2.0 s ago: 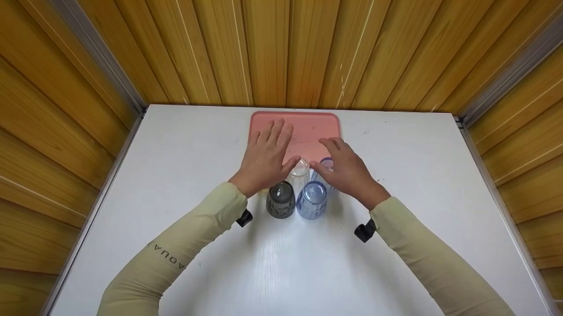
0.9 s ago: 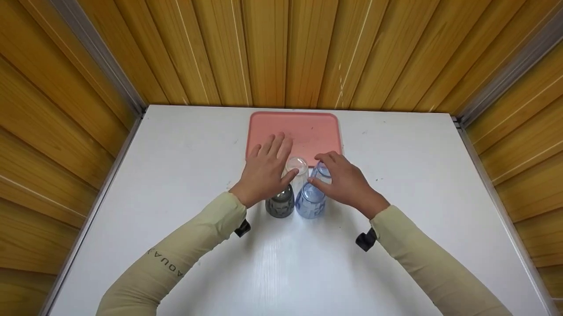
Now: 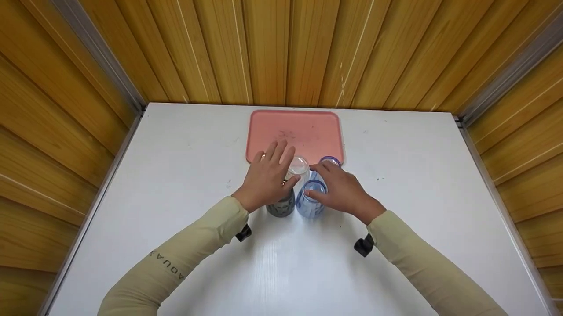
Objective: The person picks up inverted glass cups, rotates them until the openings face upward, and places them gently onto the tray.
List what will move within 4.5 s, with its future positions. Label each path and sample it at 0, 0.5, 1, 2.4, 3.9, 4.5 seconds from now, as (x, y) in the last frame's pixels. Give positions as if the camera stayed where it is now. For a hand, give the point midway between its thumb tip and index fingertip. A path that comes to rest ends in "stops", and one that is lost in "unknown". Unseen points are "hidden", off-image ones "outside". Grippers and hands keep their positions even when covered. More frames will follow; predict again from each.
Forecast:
right hand: (312, 184) (311, 188) (310, 195) (312, 196) (319, 187) (323, 183)

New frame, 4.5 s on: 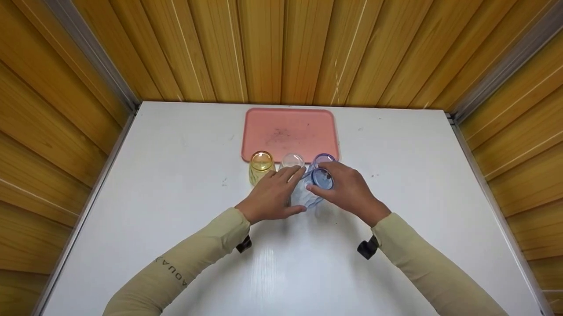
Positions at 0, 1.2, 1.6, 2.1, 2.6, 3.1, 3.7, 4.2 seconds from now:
right hand: (318, 180) (318, 174) (316, 175) (313, 178) (311, 183) (308, 191) (309, 196) (309, 196)

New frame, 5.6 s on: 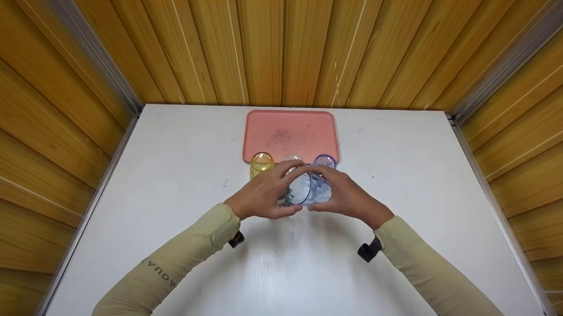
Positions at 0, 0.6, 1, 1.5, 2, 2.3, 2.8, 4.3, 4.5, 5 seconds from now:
blue glass cup: (306, 188) (307, 188) (306, 188) (301, 186) (296, 180) (294, 178) (290, 173) (286, 168) stops
left hand: (312, 190) (314, 191) (313, 191) (309, 189) (305, 183) (303, 181) (300, 178) (294, 170) stops
right hand: (311, 192) (312, 192) (311, 192) (314, 190) (319, 184) (321, 181) (324, 177) (322, 169) stops

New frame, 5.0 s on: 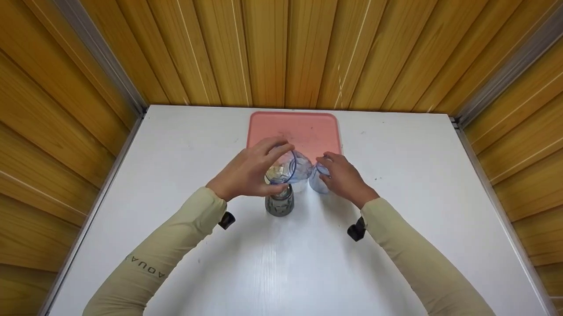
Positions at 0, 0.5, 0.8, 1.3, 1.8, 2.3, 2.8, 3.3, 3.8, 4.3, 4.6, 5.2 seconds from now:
blue glass cup: (289, 167) (288, 164) (288, 161) (289, 159) (289, 157) (289, 155) (288, 153) (287, 152) (282, 150) (281, 147) (280, 146) (277, 144)
left hand: (296, 169) (297, 166) (297, 164) (298, 162) (298, 160) (299, 159) (299, 156) (298, 155) (294, 152) (293, 150) stops

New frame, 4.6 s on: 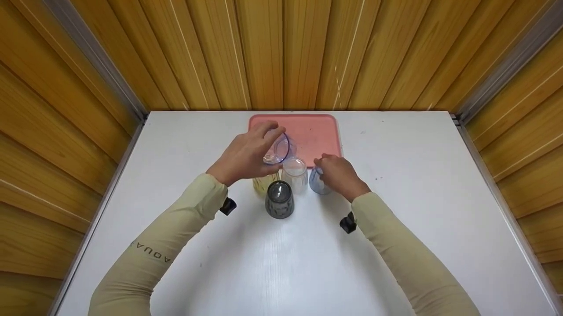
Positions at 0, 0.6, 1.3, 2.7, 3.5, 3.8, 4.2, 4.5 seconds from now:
blue glass cup: (277, 148) (274, 147) (272, 147) (270, 144) (264, 142) stops
left hand: (290, 152) (288, 151) (287, 151) (283, 146) (278, 146) stops

